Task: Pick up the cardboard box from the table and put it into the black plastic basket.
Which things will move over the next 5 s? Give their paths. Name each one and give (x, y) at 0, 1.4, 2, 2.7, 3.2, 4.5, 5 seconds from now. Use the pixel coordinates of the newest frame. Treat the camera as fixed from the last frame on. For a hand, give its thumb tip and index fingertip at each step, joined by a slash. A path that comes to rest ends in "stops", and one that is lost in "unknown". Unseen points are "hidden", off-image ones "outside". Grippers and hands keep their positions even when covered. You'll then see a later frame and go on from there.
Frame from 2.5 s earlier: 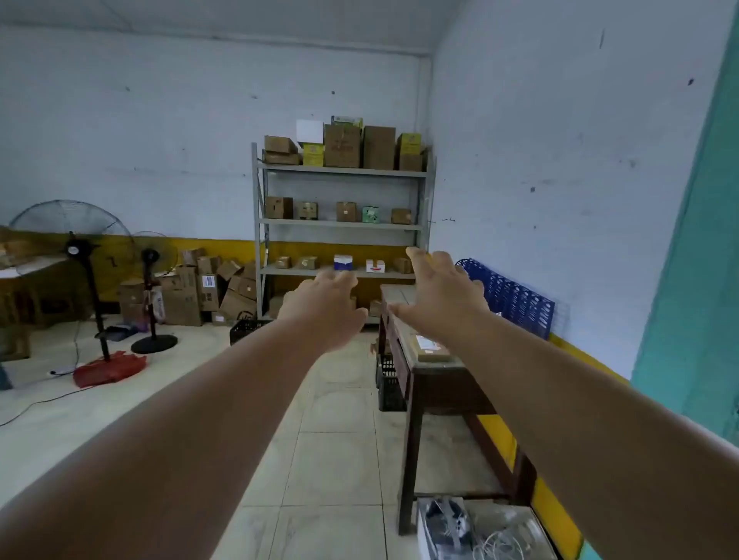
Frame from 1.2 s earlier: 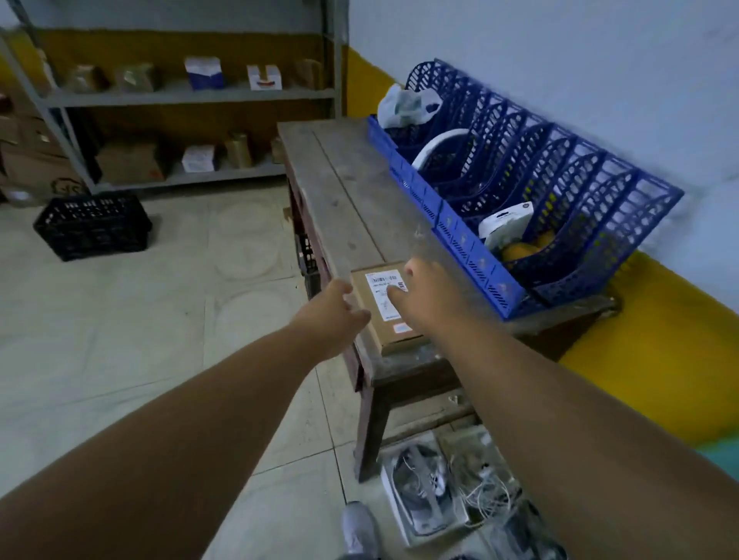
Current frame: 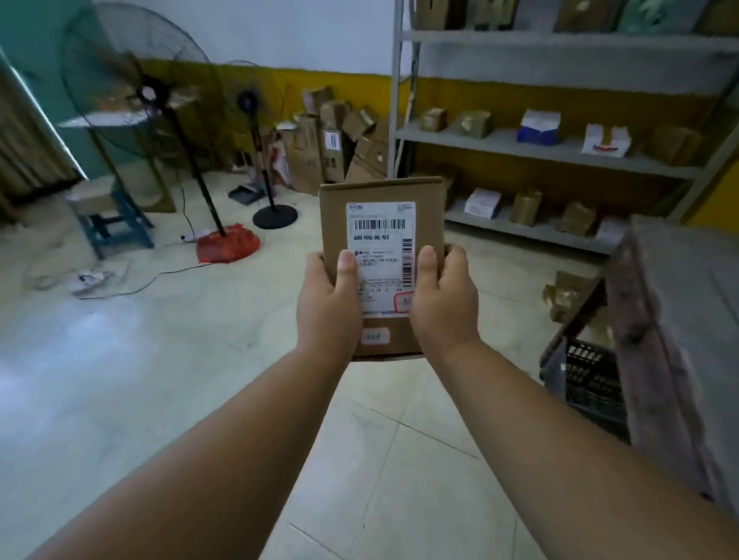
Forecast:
flat cardboard box with white label and two lower red stickers: (383, 268) (342, 106) (365, 112) (370, 171) (367, 232) (364, 225) (364, 225)
left hand: (343, 249)/(348, 259) (325, 111)/(325, 99) (352, 111)/(353, 108) (360, 171)/(365, 169) (363, 232)/(363, 234) (363, 226)/(365, 227) (382, 164)/(385, 166)
right hand: (427, 246)/(423, 257) (354, 103)/(355, 111) (374, 110)/(377, 114) (374, 173)/(375, 175) (370, 234)/(371, 237) (373, 230)/(375, 233) (388, 169)/(390, 171)

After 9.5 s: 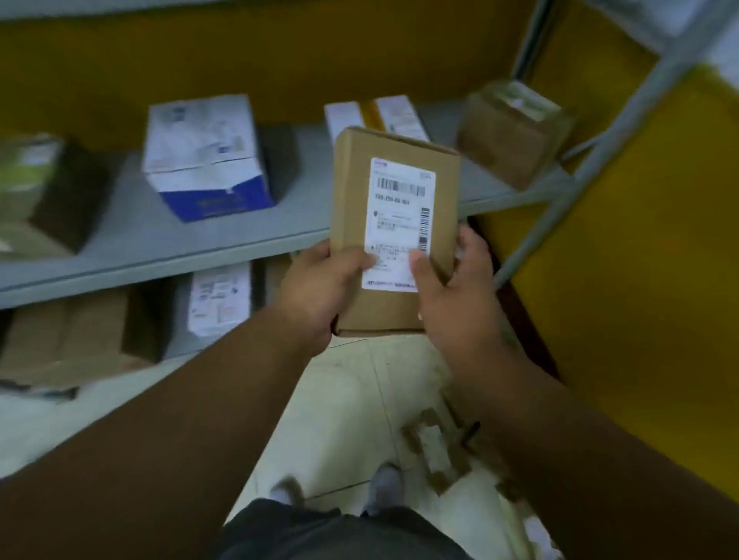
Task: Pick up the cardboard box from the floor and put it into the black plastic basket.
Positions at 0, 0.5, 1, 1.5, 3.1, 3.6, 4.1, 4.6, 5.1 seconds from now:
flat cardboard box with white label and corner sticker: (395, 231) outside hidden outside (22, 546) (52, 531) (16, 549) hidden hidden
left hand: (374, 264)/(372, 249) outside unknown
right hand: (416, 248)/(440, 225) outside unknown

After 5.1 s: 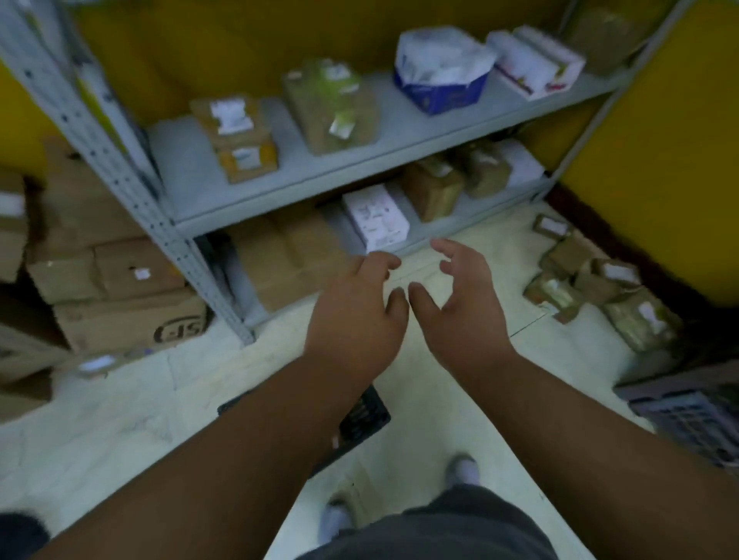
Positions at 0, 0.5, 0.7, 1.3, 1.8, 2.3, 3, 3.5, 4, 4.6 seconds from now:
flat cardboard box with white label and two red stickers: (551, 226) (551, 226) (551, 226) (551, 226) (551, 226) (551, 226) (551, 226) (551, 226) (555, 227) (631, 159)
left hand: (398, 288)/(399, 260) (738, 272)/outside outside outside outside (695, 145)/(696, 139) (618, 225)/(617, 224) (564, 227)/(561, 226) (544, 222)/(535, 224) (620, 160)/(612, 164)
right hand: (413, 284)/(431, 239) outside outside outside outside (709, 145)/(722, 149) (620, 229)/(628, 231) (575, 231)/(578, 232) (573, 228)/(575, 233) (660, 148)/(667, 146)

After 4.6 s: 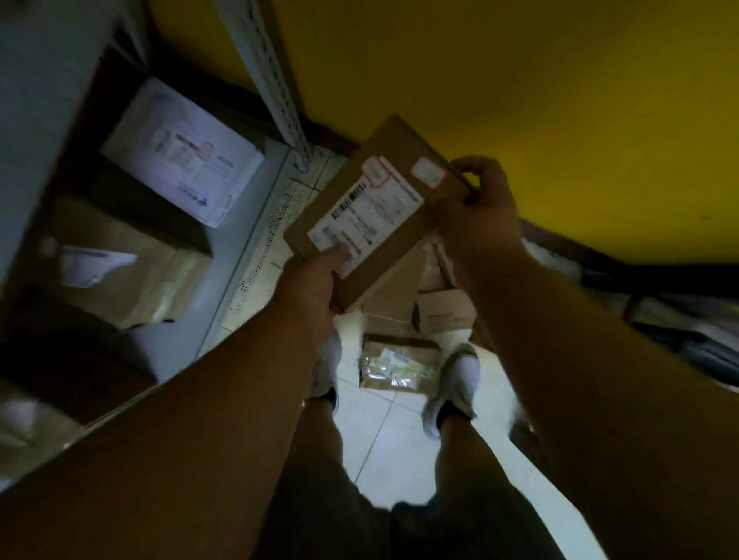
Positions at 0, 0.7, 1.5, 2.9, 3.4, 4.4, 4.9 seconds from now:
flat cardboard box with white label and two red stickers: (375, 211) (710, 493) hidden hidden outside outside outside

